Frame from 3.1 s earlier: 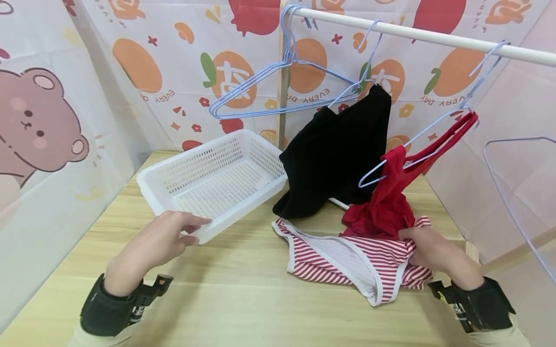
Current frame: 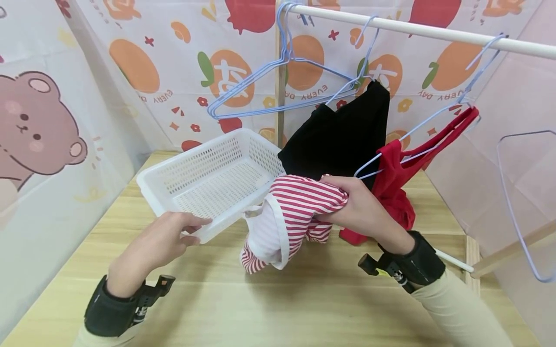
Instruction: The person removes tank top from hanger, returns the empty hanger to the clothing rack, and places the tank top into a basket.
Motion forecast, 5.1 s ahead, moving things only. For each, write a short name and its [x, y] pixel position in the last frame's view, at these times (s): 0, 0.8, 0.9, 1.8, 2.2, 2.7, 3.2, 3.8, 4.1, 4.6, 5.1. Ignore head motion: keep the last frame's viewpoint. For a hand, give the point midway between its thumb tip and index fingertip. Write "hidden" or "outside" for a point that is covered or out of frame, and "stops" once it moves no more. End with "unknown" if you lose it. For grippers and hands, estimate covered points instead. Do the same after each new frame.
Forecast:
red and white striped tank top: [291, 214] [257, 178] [251, 173] [182, 134] [185, 144] [193, 142] [206, 138] [216, 143] [221, 146] [231, 153] [233, 158]
right hand: [294, 203] [261, 161] [257, 156] [186, 111] [180, 115] [188, 116] [200, 118] [208, 123] [214, 125] [223, 132] [226, 140]

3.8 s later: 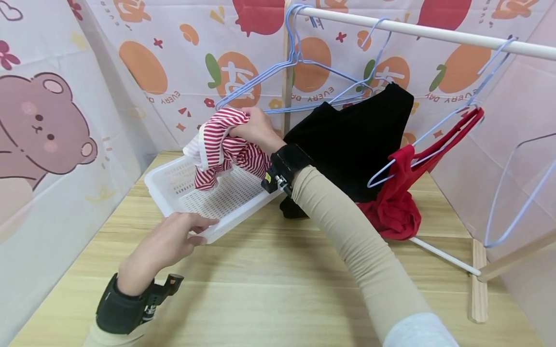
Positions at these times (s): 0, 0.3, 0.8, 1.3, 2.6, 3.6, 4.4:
red and white striped tank top: [223, 145] [228, 147] [238, 155] [240, 159] [240, 169] [240, 173] [241, 175]
right hand: [215, 124] [221, 126] [230, 133] [233, 141] [237, 149] [243, 156] [246, 163]

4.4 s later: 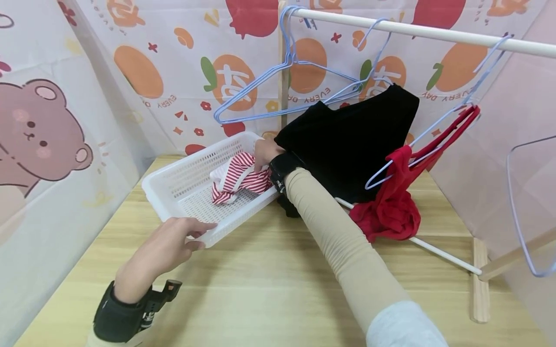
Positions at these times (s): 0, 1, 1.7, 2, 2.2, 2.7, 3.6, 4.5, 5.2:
right hand: [243, 166] [246, 173] [246, 173] [244, 172] [241, 168] [217, 167] [235, 209] [308, 218] [368, 209]

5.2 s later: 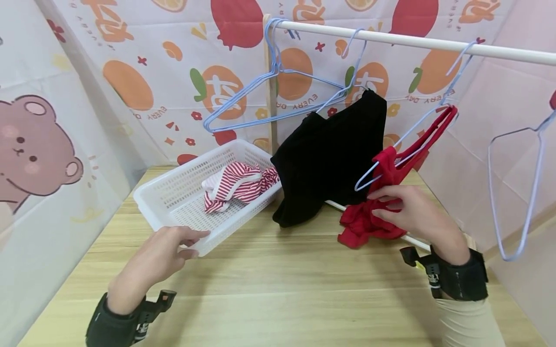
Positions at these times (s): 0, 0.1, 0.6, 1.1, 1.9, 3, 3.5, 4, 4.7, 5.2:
red tank top: [383, 192] [383, 192] [383, 192] [383, 192] [383, 192] [384, 193] [387, 189] [382, 190] [375, 201] [366, 210]
light blue wire hanger: [414, 140] [414, 140] [414, 140] [414, 140] [414, 140] [414, 130] [412, 114] [406, 122] [382, 154] [361, 174]
right hand: [357, 208] [363, 207] [386, 182] [399, 163] [431, 107] [422, 89] [424, 72] [416, 80] [382, 128] [363, 150]

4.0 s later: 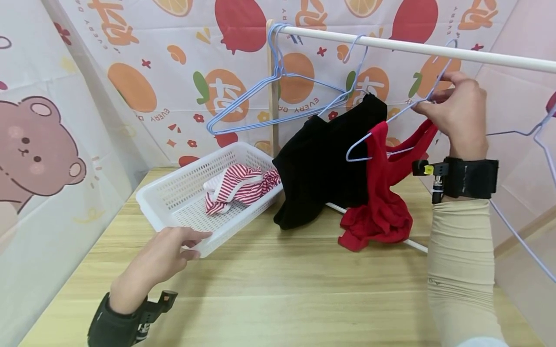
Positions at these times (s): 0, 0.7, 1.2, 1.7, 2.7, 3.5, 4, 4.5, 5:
red tank top: [382, 193] [376, 204] [366, 212] [360, 217] [360, 221] [358, 223] [356, 223] stops
light blue wire hanger: [407, 125] [382, 157] [362, 176] [356, 192] [356, 198] [354, 203] [353, 204] [349, 204] [349, 202]
left hand: [189, 249] [189, 249] [189, 248] [190, 247] [189, 250] [254, 218] [296, 211] [303, 215] [299, 219]
right hand: [415, 84] [382, 131] [364, 153] [360, 167] [360, 176] [357, 178] [353, 178] [348, 180] [346, 180]

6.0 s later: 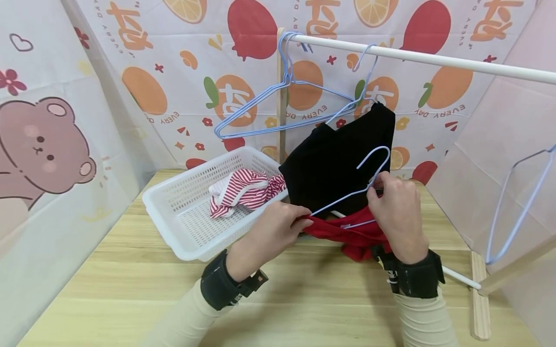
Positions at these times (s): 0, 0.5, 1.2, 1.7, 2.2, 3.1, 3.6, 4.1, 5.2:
red tank top: [354, 232] [358, 230] [362, 230] [366, 229] [367, 229] [367, 229] [361, 232] [355, 234] [352, 236]
light blue wire hanger: [353, 207] [363, 205] [371, 203] [376, 202] [378, 202] [374, 204] [365, 208] [351, 214] [341, 219]
left hand: [299, 223] [297, 222] [294, 223] [293, 224] [290, 225] [285, 223] [285, 224] [288, 224] [290, 230]
right hand: [358, 185] [368, 182] [379, 180] [384, 178] [390, 179] [383, 182] [372, 186] [353, 192] [348, 195]

